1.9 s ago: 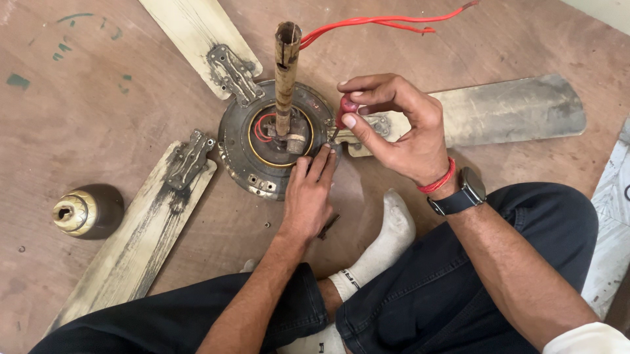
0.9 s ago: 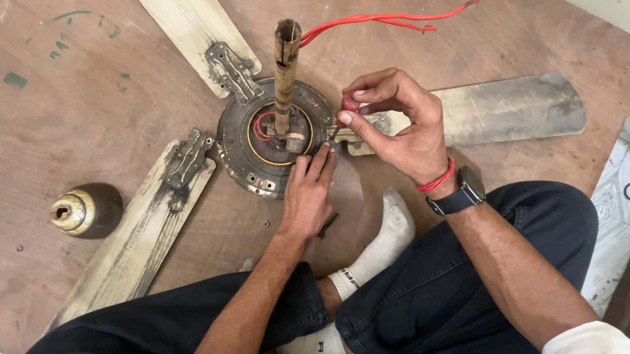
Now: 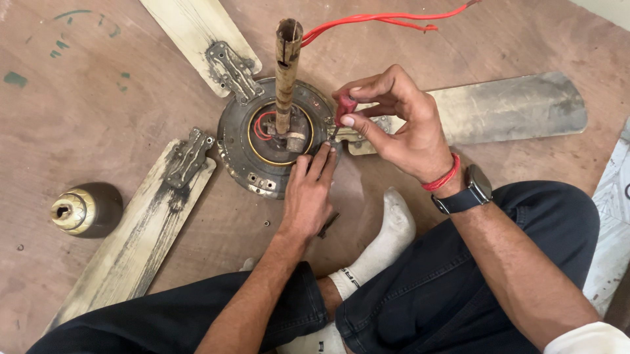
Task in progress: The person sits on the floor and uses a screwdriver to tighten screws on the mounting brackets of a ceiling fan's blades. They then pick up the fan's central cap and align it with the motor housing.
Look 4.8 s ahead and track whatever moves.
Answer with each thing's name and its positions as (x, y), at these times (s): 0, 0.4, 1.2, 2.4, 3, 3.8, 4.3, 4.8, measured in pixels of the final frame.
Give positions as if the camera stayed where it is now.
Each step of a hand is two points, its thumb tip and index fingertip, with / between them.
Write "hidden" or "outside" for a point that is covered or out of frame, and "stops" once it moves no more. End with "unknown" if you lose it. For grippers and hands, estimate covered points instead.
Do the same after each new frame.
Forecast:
red-handled screwdriver: (343, 111) (341, 112) (349, 105) (347, 132) (339, 139) (348, 135) (352, 135) (353, 137)
ceiling fan motor with downrod and two blades: (277, 137) (277, 137) (277, 137) (281, 124) (278, 126) (276, 123) (275, 106) (280, 103)
left hand: (321, 191)/(332, 151) (321, 190)/(331, 151) (318, 195)/(330, 150) (273, 176)/(248, 174) (268, 170)/(265, 166) (273, 167)/(276, 160) (274, 149)/(275, 141) (256, 156)/(250, 154)
right hand: (350, 118)/(360, 97) (347, 118)/(355, 101) (352, 105)/(373, 82) (330, 148)/(334, 129) (331, 158)/(331, 138) (332, 143)/(331, 124) (328, 144)/(330, 123) (333, 142)/(335, 128)

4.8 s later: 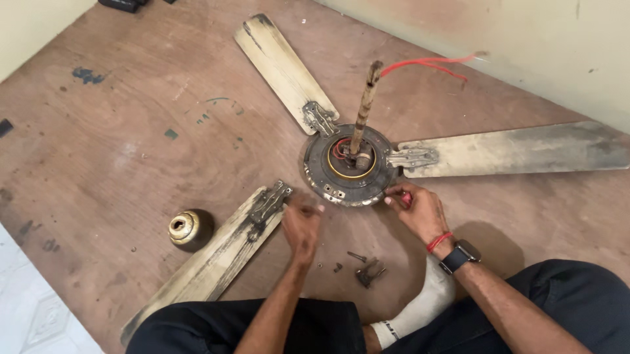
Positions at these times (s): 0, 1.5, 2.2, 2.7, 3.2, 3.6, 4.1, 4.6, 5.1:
red-handled screwdriver: (406, 199) (386, 211) (386, 214) (369, 246) (353, 258) (343, 263) (352, 241) (361, 223) (371, 209)
cream fan blade with black streaks: (210, 264) (237, 246) (241, 244) (242, 243) (238, 245) (236, 245) (242, 249) stops
small dark screw: (339, 265) (339, 265) (339, 265) (339, 265) (339, 265) (339, 252) (338, 234) (343, 221) hidden
left hand: (321, 210)/(316, 208) (316, 201)/(306, 183) (322, 201)/(307, 173) (324, 201)/(308, 176) (325, 205)/(309, 180) (324, 205)/(310, 179) (332, 216)/(304, 174) (289, 263)/(257, 201) (303, 257)/(278, 194)
right hand: (388, 200)/(390, 190) (376, 213)/(374, 198) (373, 213)/(369, 198) (374, 249)/(358, 243) (353, 262)/(339, 257) (347, 266)/(337, 259) (343, 242)/(340, 234) (349, 226)/(343, 220) (356, 213)/(353, 201)

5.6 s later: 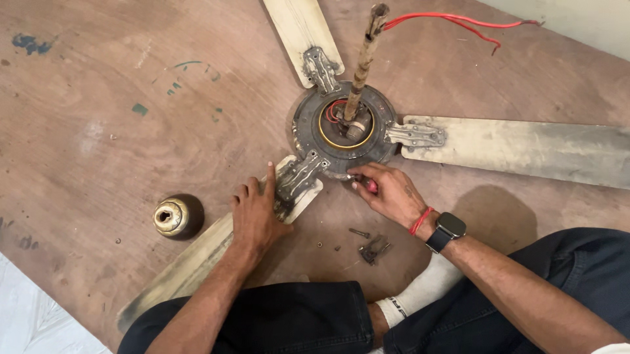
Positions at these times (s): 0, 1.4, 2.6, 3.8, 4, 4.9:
red-handled screwdriver: (370, 185) (352, 162) (343, 160) stops
cream fan blade with black streaks: (217, 244) (205, 247) (206, 250) stops
right hand: (355, 186)/(350, 172) (333, 166)/(328, 155) (327, 164)/(322, 154) stops

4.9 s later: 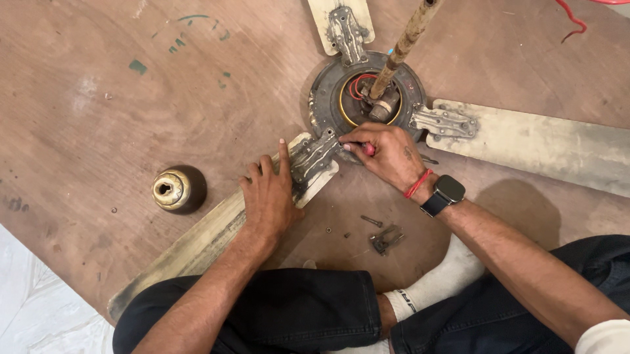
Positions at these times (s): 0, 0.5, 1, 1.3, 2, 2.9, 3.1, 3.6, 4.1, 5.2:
red-handled screwdriver: (368, 148) (367, 147) (366, 150) (365, 149) (365, 149) (366, 150) (366, 150) (378, 131) (393, 95) (369, 110)
right hand: (347, 149)/(342, 138) (347, 148)/(341, 137) (347, 149)/(343, 140) (346, 148)/(344, 138) (347, 149)/(348, 141) (348, 148)/(344, 137) (349, 147)/(345, 138) (350, 137)/(361, 132) (379, 111)/(383, 78) (364, 122)/(373, 93)

